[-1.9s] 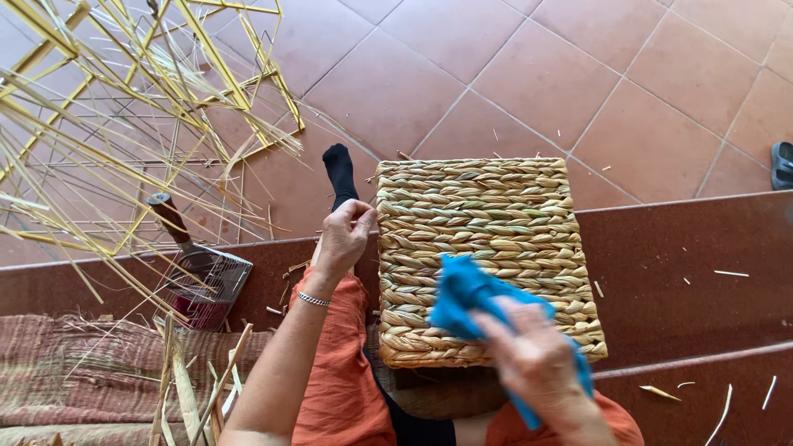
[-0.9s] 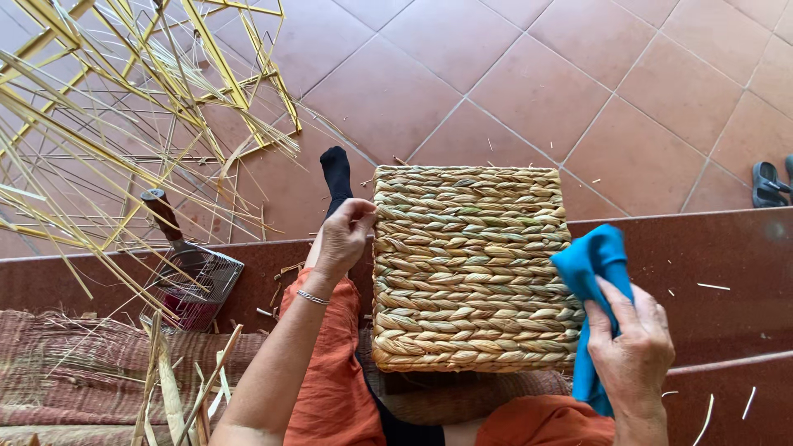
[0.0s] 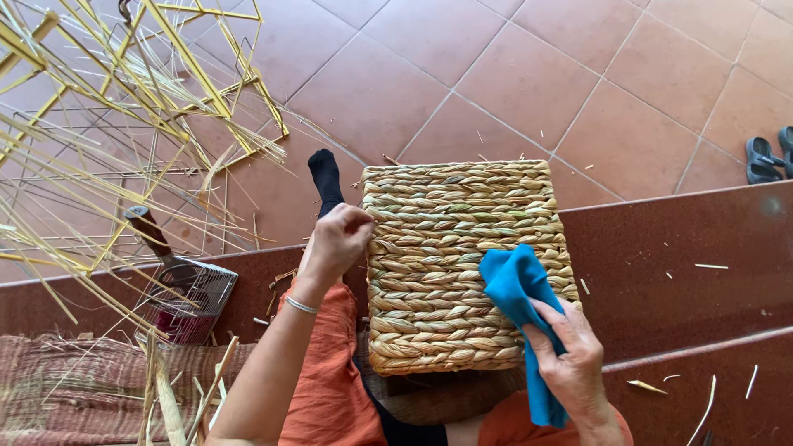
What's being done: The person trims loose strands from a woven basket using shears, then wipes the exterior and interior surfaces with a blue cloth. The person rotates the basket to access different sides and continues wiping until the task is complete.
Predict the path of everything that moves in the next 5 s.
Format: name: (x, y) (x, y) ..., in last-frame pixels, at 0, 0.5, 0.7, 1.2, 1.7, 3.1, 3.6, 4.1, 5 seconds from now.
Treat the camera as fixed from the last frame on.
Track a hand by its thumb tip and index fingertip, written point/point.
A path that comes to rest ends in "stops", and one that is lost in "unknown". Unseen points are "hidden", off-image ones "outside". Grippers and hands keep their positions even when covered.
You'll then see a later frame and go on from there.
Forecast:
woven square basket: (466, 263) (469, 253) (460, 264) (479, 246) (468, 234) (449, 257) (456, 257) (488, 250) (432, 238)
blue cloth: (524, 304) (422, 323) (471, 314) (504, 287) (659, 306) (513, 203) (566, 281) (553, 268) (556, 299)
left hand: (372, 226)/(371, 221) (366, 215)/(355, 207) (364, 210)/(351, 203) (413, 289)/(393, 247) (415, 308)/(407, 269) (400, 317)/(375, 271) (379, 315)/(359, 278) (358, 284)/(361, 288) (330, 264)/(346, 249)
right hand: (525, 325)/(531, 301) (428, 357)/(415, 337) (476, 331)/(456, 311) (518, 328)/(509, 306) (645, 306)/(645, 292) (503, 213)/(494, 207) (567, 272)/(558, 256) (535, 294)/(539, 260) (561, 288)/(558, 274)

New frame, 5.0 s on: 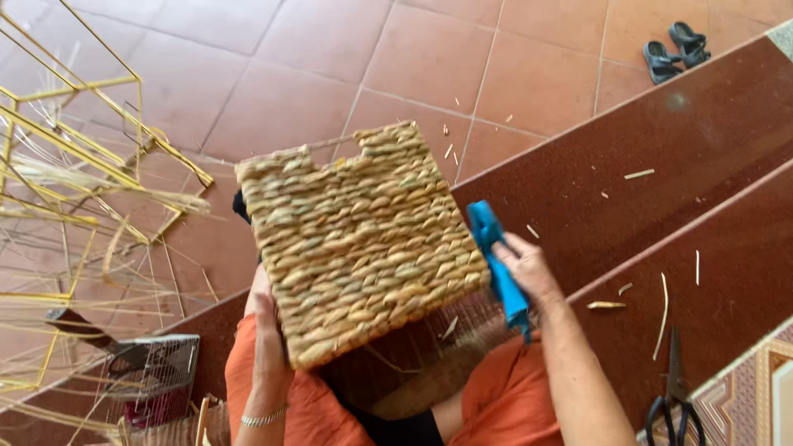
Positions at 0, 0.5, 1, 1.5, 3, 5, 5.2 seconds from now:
woven square basket: (359, 242) (384, 274) (376, 259) (366, 258) (374, 238) (395, 252) (394, 251)
blue cloth: (498, 260) (516, 281) (334, 334) (533, 226) (419, 284) (402, 307) (402, 307)
black-handled shears: (674, 396) (674, 396) (674, 396) (674, 396) (674, 396) (687, 291) (550, 245)
left hand: (260, 300)/(280, 280) (320, 328)/(305, 308) (311, 319)/(303, 293) (296, 314)/(292, 291) (289, 308)/(294, 292) (352, 189)/(350, 192) (356, 188)/(354, 194)
right hand: (498, 249)/(494, 236) (509, 261)/(504, 247) (342, 357)/(312, 349) (518, 236)/(509, 216) (421, 315)/(399, 304) (617, 335)/(631, 311) (545, 275)/(554, 231)

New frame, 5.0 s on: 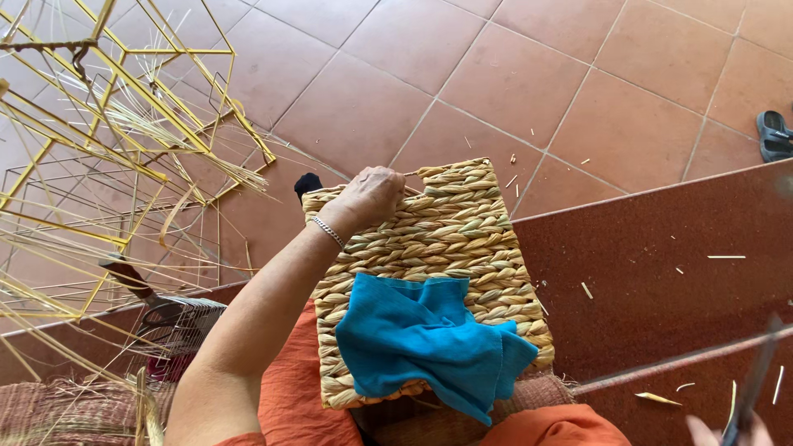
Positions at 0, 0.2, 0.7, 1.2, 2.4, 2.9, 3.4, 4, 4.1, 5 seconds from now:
woven square basket: (428, 273) (426, 273) (424, 280) (425, 281) (422, 283) (409, 270) (369, 262) (378, 269) (386, 272) (385, 271)
blue cloth: (428, 344) (428, 344) (428, 344) (428, 344) (428, 344) (428, 344) (377, 332) (361, 329) (367, 321) (543, 211)
black-handled shears: (748, 396) (598, 310) (468, 241) (460, 239) (450, 235) (674, 350) (659, 445) hidden hidden hidden
left hand: (396, 197)/(393, 199) (401, 197)/(398, 201) (392, 201)/(402, 197) (396, 201)/(412, 195) (414, 198)/(412, 187) (319, 241)/(312, 226) (331, 335)/(316, 295) (326, 318)/(353, 311) (339, 325)/(353, 309) (332, 375)/(334, 362)
right hand: (649, 419)/(672, 396) (585, 341)/(607, 294) (477, 279)/(481, 227) (474, 268)/(464, 219) (445, 264)/(447, 214) (647, 362)/(679, 360) (630, 439)/(649, 443) (337, 368)/(365, 285) (343, 349)/(368, 275) (542, 209)/(561, 205)

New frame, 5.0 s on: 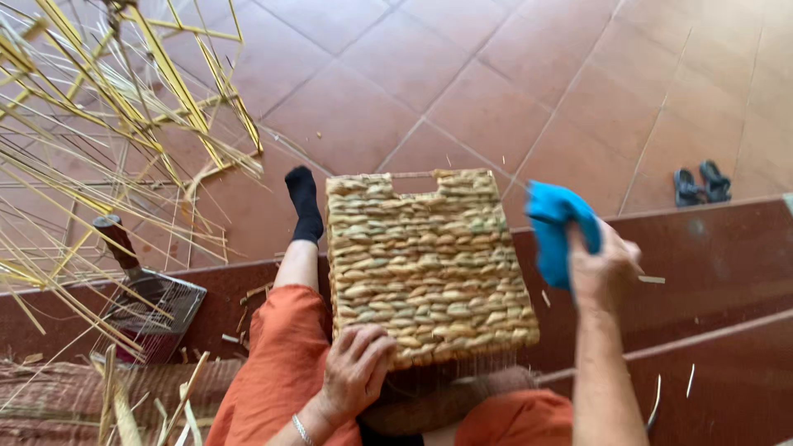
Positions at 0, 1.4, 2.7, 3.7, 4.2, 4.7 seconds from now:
woven square basket: (428, 266) (428, 266) (423, 246) (429, 278) (468, 263) (405, 258)
blue cloth: (560, 229) (498, 250) (482, 315) (529, 299) (562, 281) (491, 290)
left hand: (385, 354)/(391, 341) (395, 352)/(395, 342) (365, 337)/(333, 289) (376, 335)/(349, 295) (367, 303)/(376, 299) (329, 304)/(347, 301)
right hand: (571, 225)/(584, 223) (509, 261)/(489, 243) (473, 327)/(462, 317) (521, 293)/(521, 275) (558, 291)/(568, 270) (483, 306)/(468, 280)

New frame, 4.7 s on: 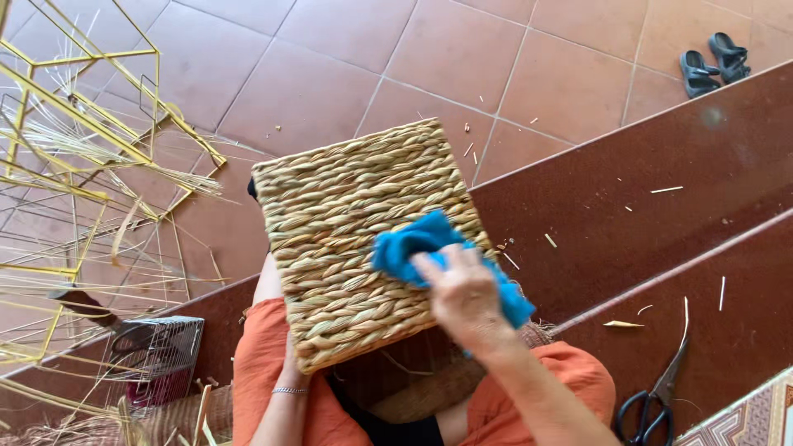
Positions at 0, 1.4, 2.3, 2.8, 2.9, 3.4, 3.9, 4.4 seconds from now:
blue cloth: (436, 258) (412, 302) (495, 266) stops
left hand: (311, 304)/(330, 296) (306, 311)/(279, 274) (363, 266)/(358, 263) (322, 299)/(313, 301) (310, 332)/(303, 328) (312, 347)/(311, 333) (311, 344)/(308, 331) (319, 334)/(307, 333)
right hand: (441, 274)/(418, 252) (428, 308)/(404, 295) (494, 271)/(507, 249) stops

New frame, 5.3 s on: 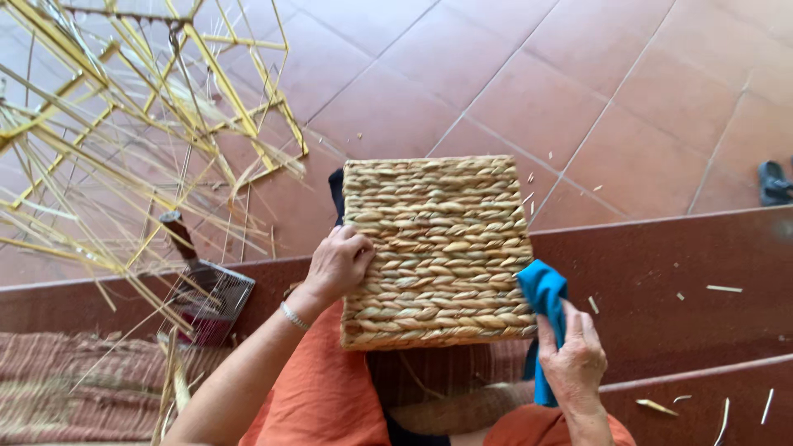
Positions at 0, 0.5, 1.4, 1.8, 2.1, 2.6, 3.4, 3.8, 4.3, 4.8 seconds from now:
woven square basket: (436, 250) (445, 280) (459, 281) (461, 282) (462, 279) (444, 274) (498, 260) (500, 260) (486, 250) (488, 247)
blue cloth: (545, 312) (382, 243) (367, 239) (572, 207) (373, 249) (555, 245) (618, 320) (648, 338) (646, 339) (529, 331)
left hand: (373, 251)/(368, 248) (371, 275)/(357, 249) (384, 282)/(369, 262) (385, 275)/(370, 267) (380, 268)/(365, 263) (361, 233)/(340, 234) (434, 322)/(405, 266) (455, 353)/(454, 301) (450, 345)/(437, 329) (449, 344)/(445, 332)
right hand: (540, 318)/(560, 300) (373, 269)/(377, 229) (383, 242)/(364, 235) (573, 218)/(583, 196) (374, 261)/(354, 252) (558, 228)/(562, 218) (625, 311)/(630, 300) (649, 334)/(666, 323) (641, 335)/(656, 319) (545, 331)/(532, 318)

